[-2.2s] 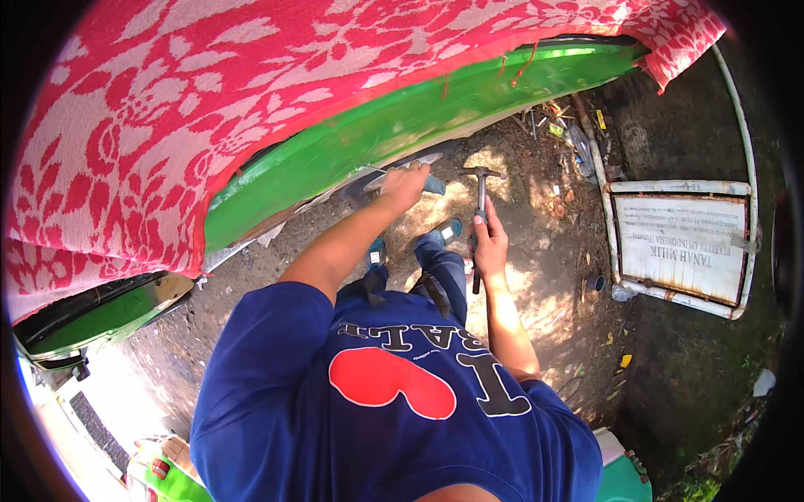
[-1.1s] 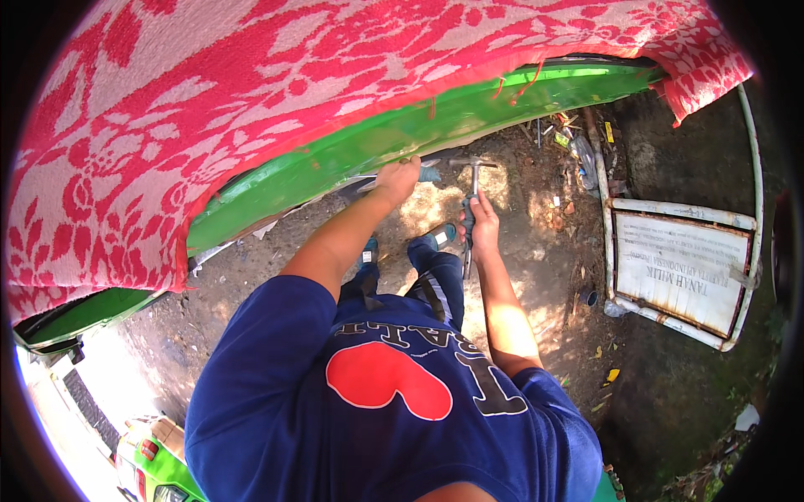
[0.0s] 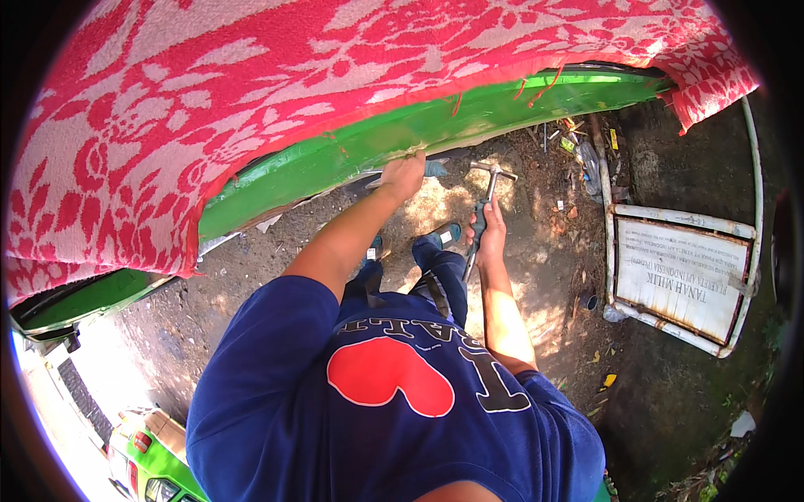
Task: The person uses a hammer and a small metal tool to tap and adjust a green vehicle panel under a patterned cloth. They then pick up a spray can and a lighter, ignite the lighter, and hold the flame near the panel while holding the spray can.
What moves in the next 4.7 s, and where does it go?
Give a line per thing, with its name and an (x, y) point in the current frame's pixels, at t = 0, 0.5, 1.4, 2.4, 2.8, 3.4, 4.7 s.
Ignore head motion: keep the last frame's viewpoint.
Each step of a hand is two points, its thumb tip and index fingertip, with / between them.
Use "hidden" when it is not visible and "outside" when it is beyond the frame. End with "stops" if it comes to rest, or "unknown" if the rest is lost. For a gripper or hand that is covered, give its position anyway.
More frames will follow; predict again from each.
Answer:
metal hammer with wrapped grip: (484, 211) (478, 215) (466, 244) (404, 229) (424, 233) (432, 242) (420, 237)
thin metal chisel with blue wrapped handle: (416, 169) (407, 188) (392, 192) (354, 199) (361, 205) stops
left hand: (414, 173)/(416, 163) (406, 192)/(407, 179) (390, 200)/(392, 182) (357, 205)/(352, 192) (366, 211)/(364, 192) (368, 211)/(367, 194) (365, 216)/(367, 199)
right hand: (480, 208)/(482, 194) (481, 212)/(485, 196) (468, 240)/(478, 222) (401, 241)/(408, 213) (417, 239)/(428, 211) (425, 249)/(438, 221) (415, 245)/(424, 218)

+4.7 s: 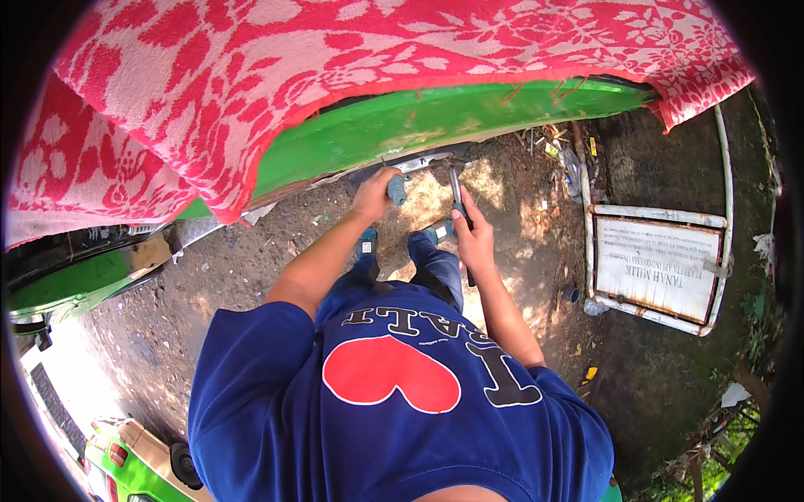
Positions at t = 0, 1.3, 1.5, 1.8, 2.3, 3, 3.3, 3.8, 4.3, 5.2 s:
metal hammer with wrapped grip: (459, 207) (462, 216) (468, 218) (471, 221) (481, 220) (485, 211) (486, 213) (481, 216) (480, 213) (478, 227)
thin metal chisel with blue wrapped handle: (393, 186) (399, 188) (404, 185) (410, 180) (417, 174) (428, 166) (423, 168) (422, 176) (424, 172) (428, 173)
left hand: (394, 191)/(400, 174) (397, 198)/(406, 180) (402, 192)/(411, 176) (407, 189)/(416, 171) (412, 183)/(421, 167) (429, 174)/(433, 161) (423, 178)/(429, 164) (421, 184)/(430, 173) (423, 180)/(430, 169) (425, 178)/(432, 168)
right hand: (455, 214)/(462, 190) (460, 222)/(467, 199) (464, 222)/(473, 198) (466, 225)/(473, 205) (478, 224)/(486, 204) (487, 206)/(492, 193) (487, 210)/(490, 197) (479, 215)/(484, 201) (478, 210)/(482, 196) (480, 222)/(483, 209)

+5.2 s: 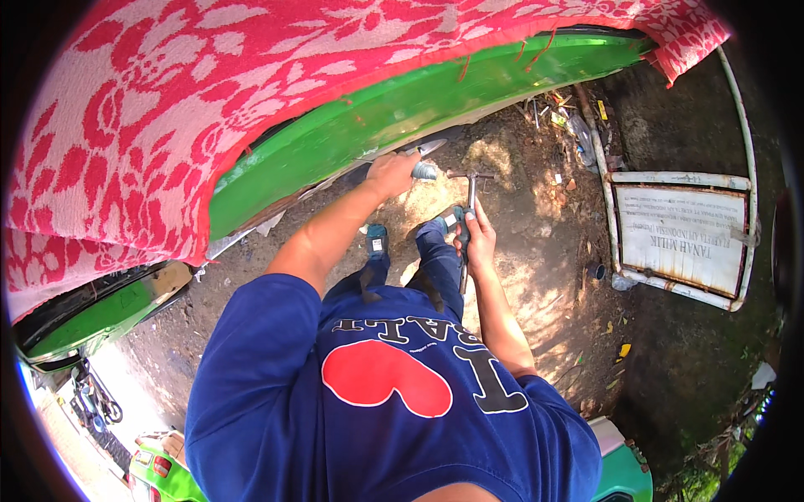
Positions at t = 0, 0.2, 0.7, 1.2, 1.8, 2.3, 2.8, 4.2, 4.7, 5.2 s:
metal hammer with wrapped grip: (469, 220) (469, 220) (466, 223) (459, 218) (448, 207) (471, 219) (467, 228) (467, 219) (458, 221) (458, 227)
thin metal chisel with blue wrapped handle: (410, 168) (411, 166) (407, 171) (406, 167) (395, 168) (402, 179) (400, 176) (402, 172) (395, 186) (369, 196)
left hand: (406, 174)/(413, 163) (408, 174)/(415, 163) (405, 179)/(412, 171) (405, 176)/(412, 164) (394, 175)/(401, 163) (399, 188)/(409, 174) (398, 185)/(407, 169) (398, 178)/(407, 167) (389, 193)/(400, 177) (371, 204)/(373, 183)
right hand: (468, 214)/(473, 198) (468, 214)/(472, 198) (465, 219)/(471, 202) (463, 211)/(467, 195) (450, 203)/(452, 186) (468, 214)/(474, 196) (465, 223)/(472, 205) (466, 216)/(473, 201) (454, 215)/(458, 198) (454, 221)/(460, 200)

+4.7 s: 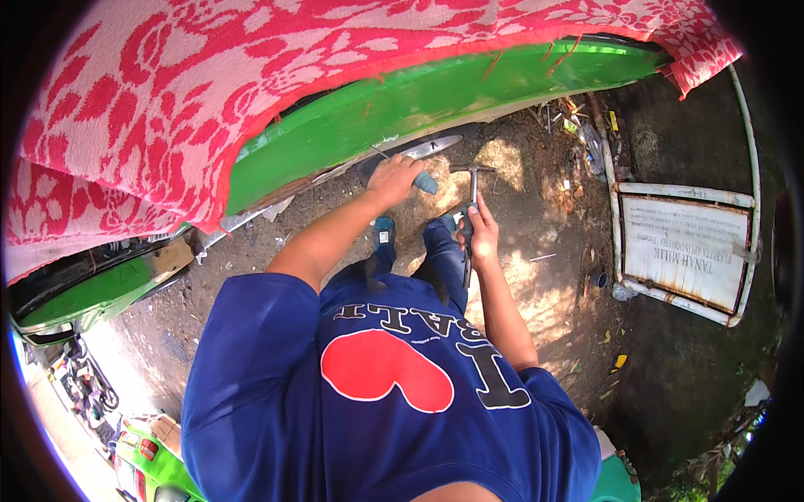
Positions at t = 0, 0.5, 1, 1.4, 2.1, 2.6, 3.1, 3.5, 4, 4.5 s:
metal hammer with wrapped grip: (472, 213) (474, 218) (466, 213) (459, 208) (415, 230) (428, 227) (440, 214) (465, 213) (483, 224) (480, 232)
thin metal chisel with blue wrapped handle: (412, 174) (385, 182) (374, 188) (375, 187) (373, 181) (378, 178) (394, 164) (412, 157) (421, 159) (424, 158)
left hand: (405, 181)/(418, 166) (387, 190)/(391, 169) (377, 194)/(381, 174) (376, 191)/(383, 175) (377, 184)/(380, 169) (381, 182)/(384, 167) (393, 169)/(395, 155) (410, 166)/(411, 150) (421, 168)/(420, 154) (427, 167)/(431, 155)

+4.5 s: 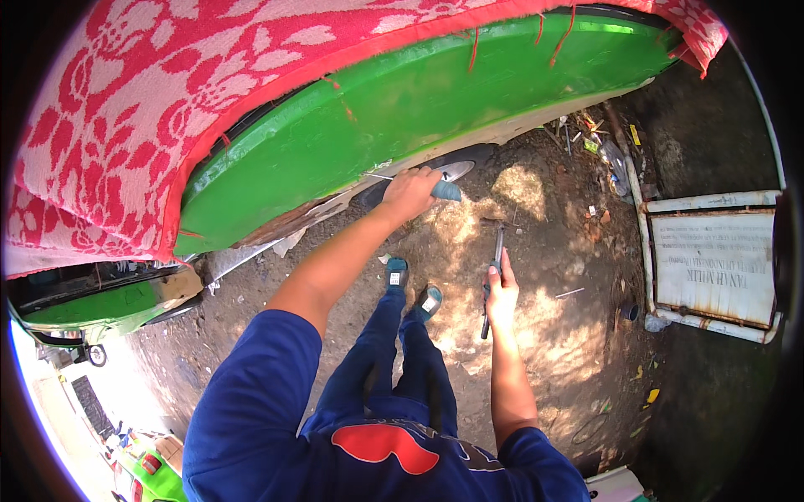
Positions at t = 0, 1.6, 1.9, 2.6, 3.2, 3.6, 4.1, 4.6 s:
metal hammer with wrapped grip: (494, 270) (492, 255) (493, 247) (468, 245) (503, 233) (496, 241) (491, 242) (490, 230)
right hand: (491, 270)/(503, 250) (495, 249)/(503, 235) (496, 243)/(504, 228) (474, 240)/(479, 224) (498, 230)/(506, 213) (499, 236)/(508, 220) (495, 238)/(503, 223) (491, 224)/(495, 210)

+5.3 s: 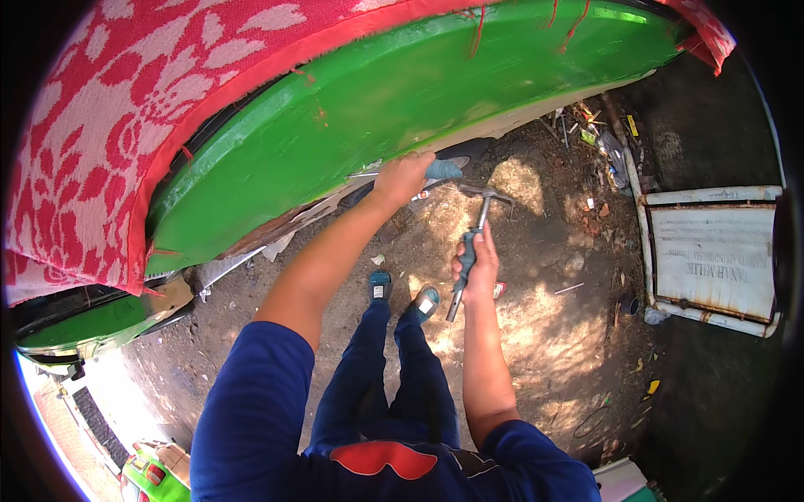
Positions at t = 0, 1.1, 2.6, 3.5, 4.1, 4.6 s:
metal hammer with wrapped grip: (472, 241) (463, 232) (483, 262) (431, 272) (429, 262) (462, 281)
thin metal chisel with blue wrapped handle: (421, 171) (406, 169) (385, 191) (374, 191) (390, 194) (380, 207)
left hand: (422, 177)/(425, 164) (412, 180)/(412, 165) (401, 192)/(386, 175) (381, 190)/(377, 178) (395, 196)/(392, 181) (390, 207)/(380, 191)
right hand: (478, 235)/(482, 219) (474, 225)/(477, 208) (485, 259)/(496, 236) (417, 281)/(430, 240) (418, 266)/(432, 228) (449, 284)/(465, 246)

